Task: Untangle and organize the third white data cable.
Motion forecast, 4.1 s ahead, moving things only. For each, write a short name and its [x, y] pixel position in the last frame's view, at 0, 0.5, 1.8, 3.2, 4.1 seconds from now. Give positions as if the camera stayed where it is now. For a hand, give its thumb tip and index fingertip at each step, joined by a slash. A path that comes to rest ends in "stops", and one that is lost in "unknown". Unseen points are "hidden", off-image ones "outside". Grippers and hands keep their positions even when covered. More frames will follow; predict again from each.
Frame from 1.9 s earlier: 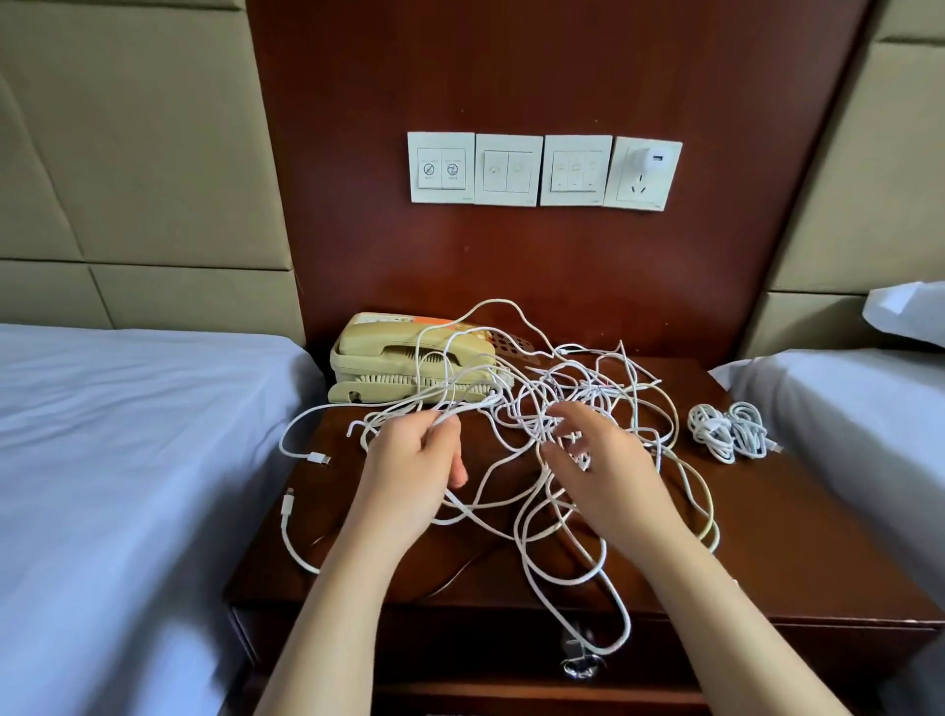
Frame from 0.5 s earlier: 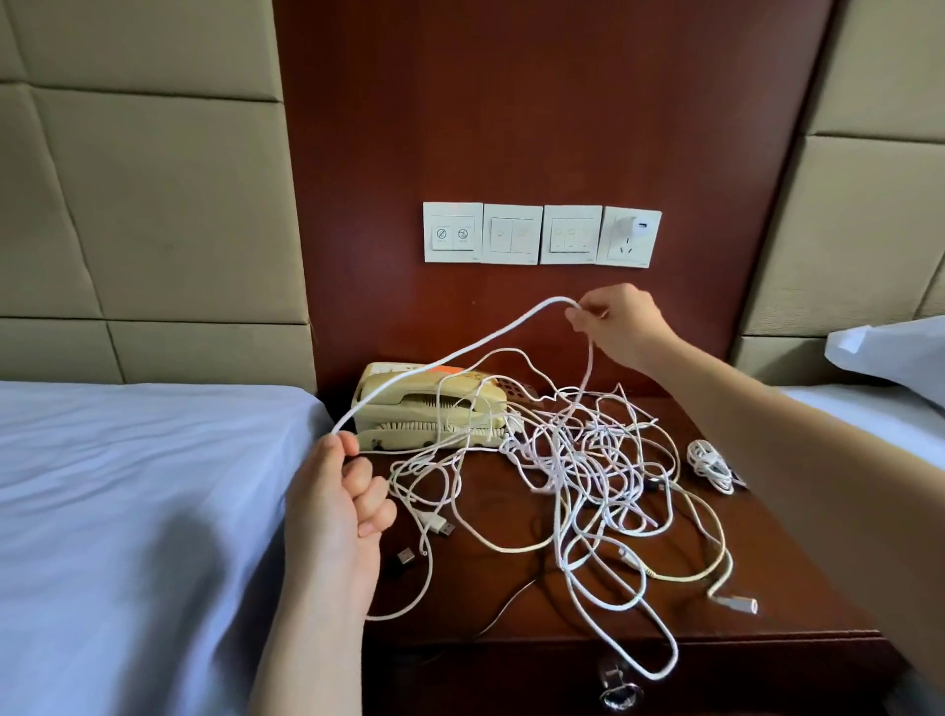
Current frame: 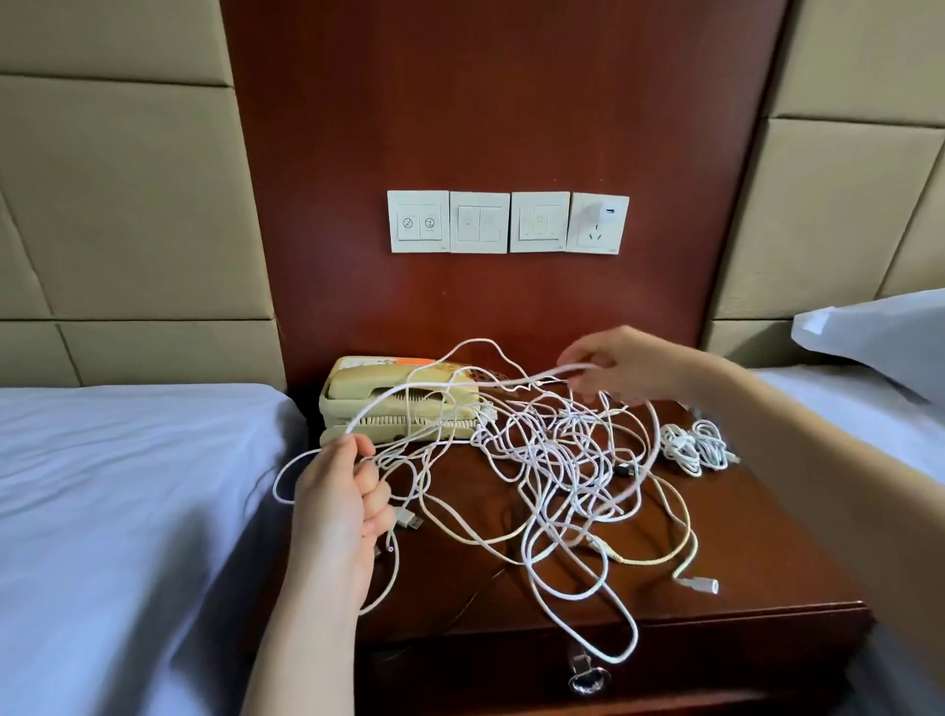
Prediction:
white data cable: [487, 384] [527, 433] [559, 497] [497, 531] [556, 510]
left hand: [348, 438]/[369, 452] [485, 444]/[500, 479] [541, 456]/[579, 489] [458, 436]/[474, 467] [554, 478]/[577, 531]
right hand: [567, 382]/[557, 373] [540, 444]/[531, 450] [556, 488]/[573, 509] [501, 541]/[540, 563] [567, 445]/[573, 481]

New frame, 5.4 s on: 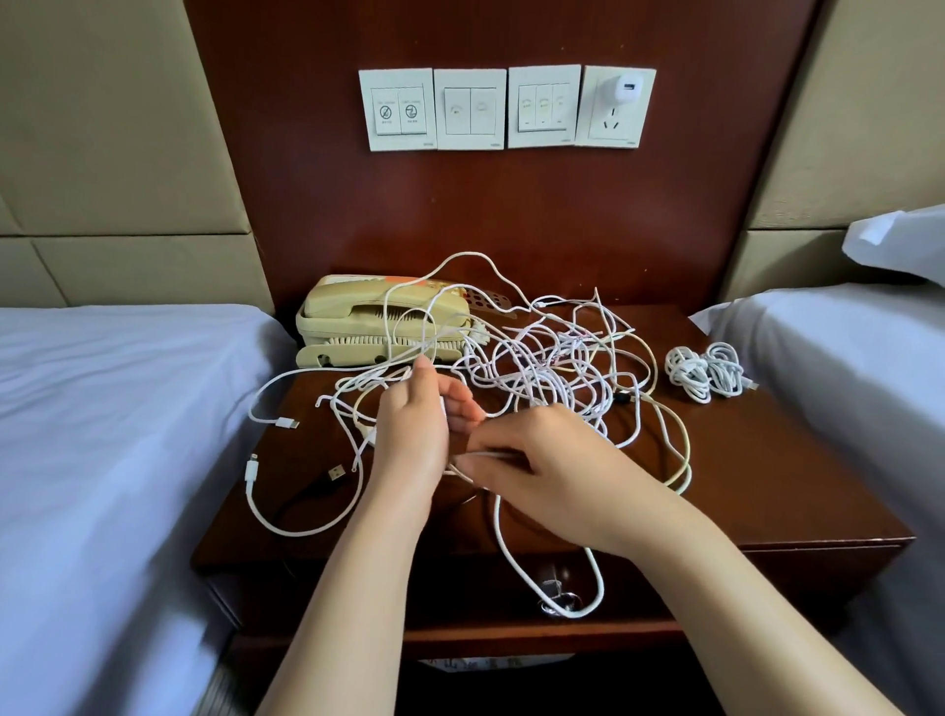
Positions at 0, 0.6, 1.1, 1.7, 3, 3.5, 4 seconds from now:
white data cable: [449, 450] [493, 436] [436, 371] [382, 345] [319, 375] [315, 374] [380, 352]
tangle of white cables: [539, 369] [539, 369] [539, 369] [539, 369] [536, 379] [530, 359] [512, 394]
left hand: [424, 355]/[470, 398] [489, 362]/[528, 445] [429, 347]/[433, 406] [341, 348]/[377, 372] [287, 351]/[338, 356] [277, 350]/[323, 345] [398, 343]/[407, 392]
right hand: [456, 458]/[492, 486] [489, 377]/[511, 401] [526, 357]/[534, 363] [544, 320]/[533, 313] [496, 279]/[505, 289] [496, 271]/[489, 281] [409, 332]/[427, 336]

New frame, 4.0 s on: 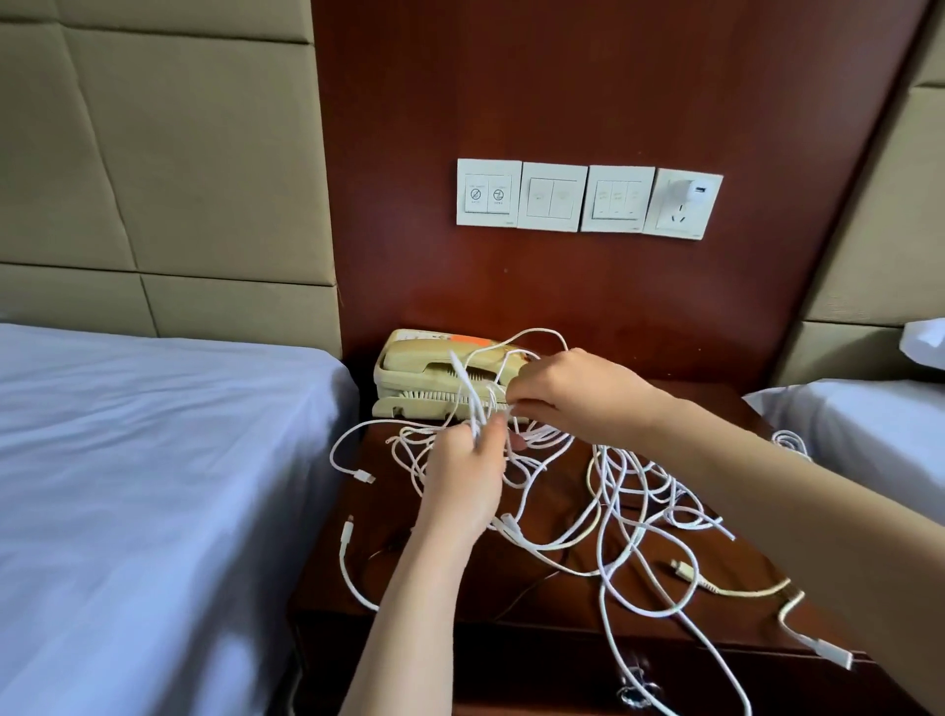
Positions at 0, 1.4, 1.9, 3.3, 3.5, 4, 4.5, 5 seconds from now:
white data cable: [478, 416] [448, 415] [424, 416] [558, 482] [563, 478] [539, 474] [550, 489] [514, 492]
tangle of white cables: [613, 472] [613, 474] [634, 445] stops
left hand: [496, 410]/[508, 459] [462, 400]/[471, 438] [371, 414]/[383, 414] [570, 467]/[590, 483] [573, 473]/[588, 508] [555, 445]/[560, 505] [578, 453]/[575, 520] [504, 412]/[537, 452]
right hand: [505, 400]/[518, 404] [485, 417]/[513, 432] [582, 368]/[606, 393] [723, 421]/[694, 437] [641, 434]/[622, 423] [627, 443]/[635, 466] [621, 414]/[623, 453] [534, 537]/[552, 566]

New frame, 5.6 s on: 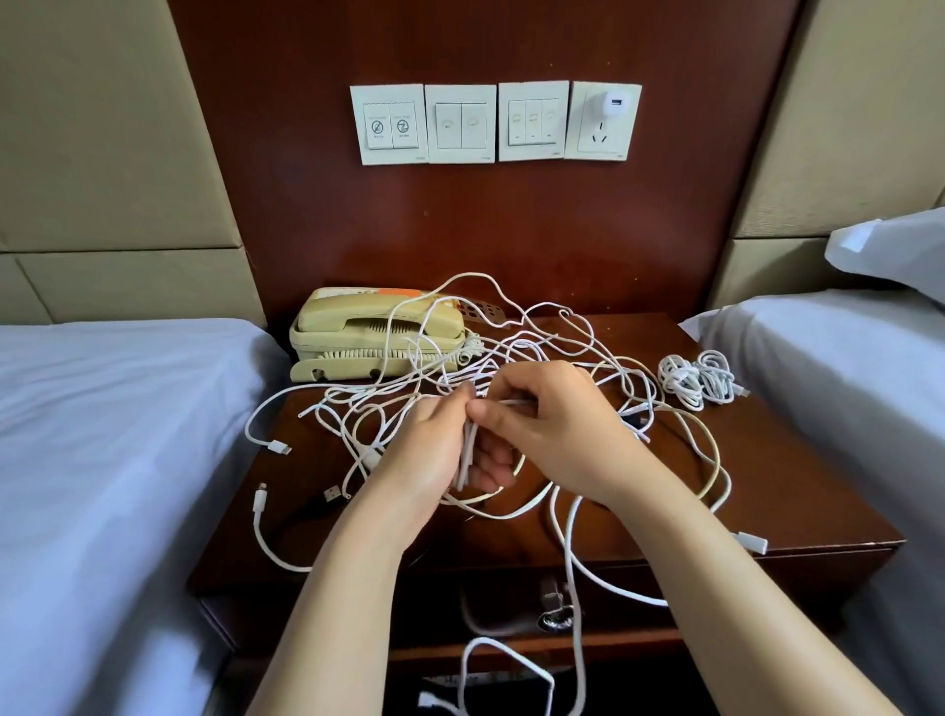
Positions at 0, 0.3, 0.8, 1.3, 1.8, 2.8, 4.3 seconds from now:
white data cable: [470, 443] [474, 446] [494, 439] [441, 446] [457, 452] [475, 444] [451, 436]
left hand: [467, 377]/[504, 433] [489, 381]/[512, 450] [523, 396]/[516, 460] [432, 361]/[461, 387] [441, 376]/[476, 409] [461, 390]/[486, 419] [423, 353]/[486, 415]
right hand: [466, 399]/[496, 427] [475, 405]/[502, 429] [507, 374]/[527, 414] [461, 468]/[458, 508] [477, 410]/[488, 448] [489, 405]/[516, 438] [481, 424]/[493, 471]

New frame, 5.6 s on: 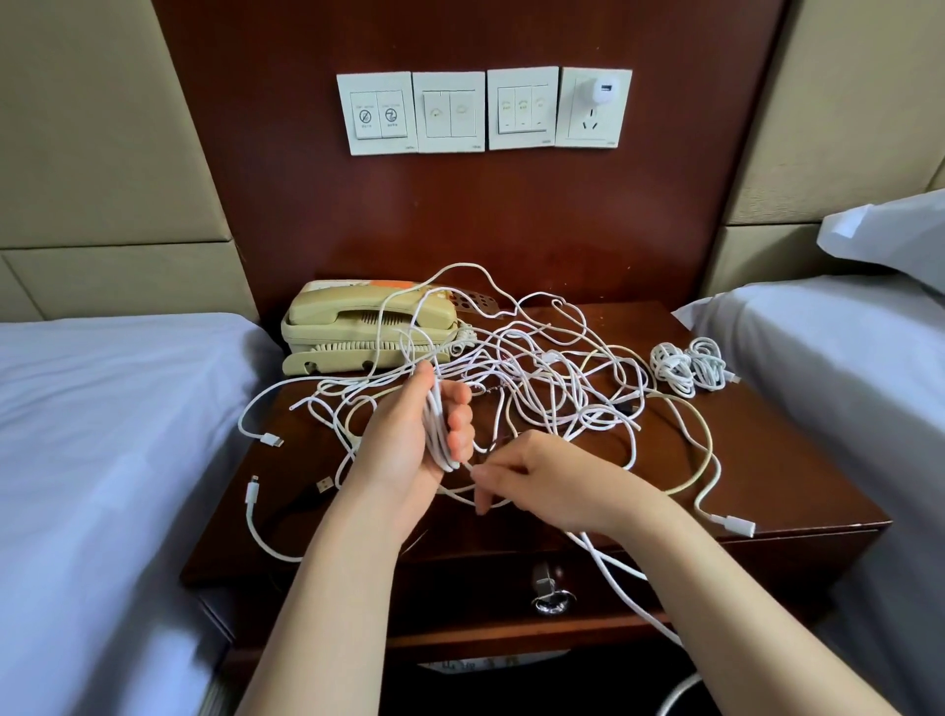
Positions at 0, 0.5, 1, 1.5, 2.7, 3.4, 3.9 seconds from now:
white data cable: [439, 431] [450, 429] [491, 459] [496, 467] [486, 449] [488, 481] [504, 468]
left hand: [431, 354]/[470, 396] [435, 359]/[475, 403] [496, 368]/[548, 443] [533, 389]/[541, 478] [483, 364]/[528, 440] [523, 411]/[573, 463] [465, 376]/[484, 420]
right hand: [466, 461]/[478, 511] [460, 448]/[474, 475] [486, 408]/[515, 418] [509, 388]/[520, 417] [493, 404]/[513, 443] [489, 422]/[501, 434] [481, 416]/[505, 431]

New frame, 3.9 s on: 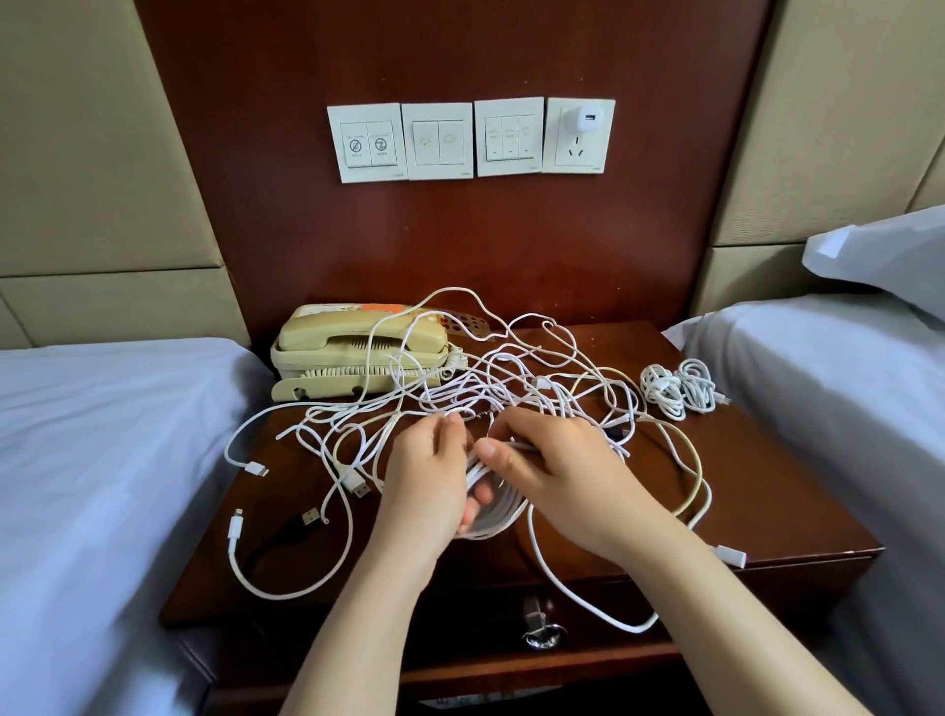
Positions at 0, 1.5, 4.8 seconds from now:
white data cable: [490, 499] [524, 488] [472, 427]
left hand: [451, 404]/[471, 449] [491, 401]/[512, 460] [437, 396]/[469, 432]
right hand: [466, 446]/[491, 461] [549, 379]/[573, 427] [486, 429]/[496, 453]

